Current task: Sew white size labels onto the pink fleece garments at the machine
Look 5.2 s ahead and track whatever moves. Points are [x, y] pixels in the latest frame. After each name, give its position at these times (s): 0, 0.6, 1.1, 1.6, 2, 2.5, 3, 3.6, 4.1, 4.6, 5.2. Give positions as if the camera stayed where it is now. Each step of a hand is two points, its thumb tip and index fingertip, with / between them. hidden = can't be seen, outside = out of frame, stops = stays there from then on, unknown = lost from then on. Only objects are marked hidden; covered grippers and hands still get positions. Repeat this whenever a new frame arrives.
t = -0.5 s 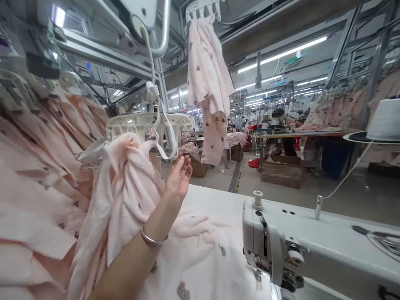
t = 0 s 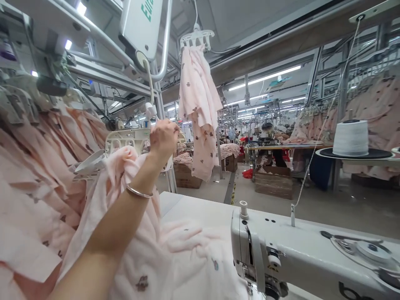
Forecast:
pink fleece garment: [147, 246] [147, 246] [147, 246] [159, 268] [164, 265] [171, 268] [170, 268] [165, 270] [170, 270] [169, 256] [169, 255]
small white size label: hidden outside outside [240, 299] outside outside outside outside outside outside outside
left hand: [179, 130]/[182, 129] outside outside [232, 291]/[230, 294] outside outside outside outside outside outside outside

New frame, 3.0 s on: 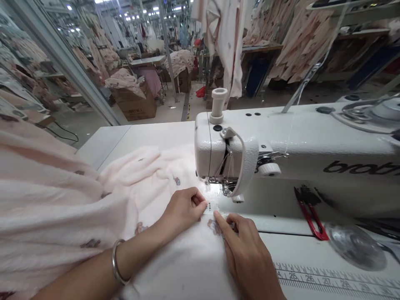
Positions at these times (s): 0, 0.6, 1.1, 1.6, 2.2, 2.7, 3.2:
pink fleece garment: [116, 217] [103, 227] [113, 221] [112, 204] stops
small white size label: [211, 207] [212, 206] [213, 207] [207, 195] [204, 191] stops
left hand: [207, 201]/[204, 206] [200, 237]/[213, 215] [199, 236]/[214, 216] [195, 221]/[209, 205] [192, 215]/[206, 198] [193, 212]/[207, 197] [194, 201]/[205, 189]
right hand: [233, 234]/[217, 212] [232, 233]/[218, 213] [236, 234]/[220, 212] [238, 203]/[218, 192] [228, 214]/[210, 197] [232, 216]/[211, 196] [235, 227]/[210, 201]

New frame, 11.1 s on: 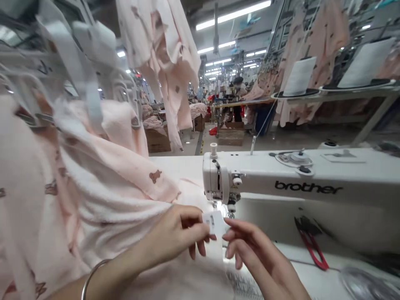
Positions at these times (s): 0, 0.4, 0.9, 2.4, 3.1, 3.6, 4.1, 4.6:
pink fleece garment: [128, 212] [128, 212] [141, 212] [153, 209] [151, 208] [155, 201] stops
small white size label: [216, 223] [209, 245] [213, 218] [216, 231] [217, 228] [217, 230] [214, 211] [213, 211]
left hand: [210, 220]/[208, 231] [209, 242]/[205, 241] [206, 217]/[208, 221] [214, 226]/[211, 229] [206, 253]/[216, 236] [199, 249]/[217, 238] [201, 229]/[213, 220] [200, 227]/[214, 217]

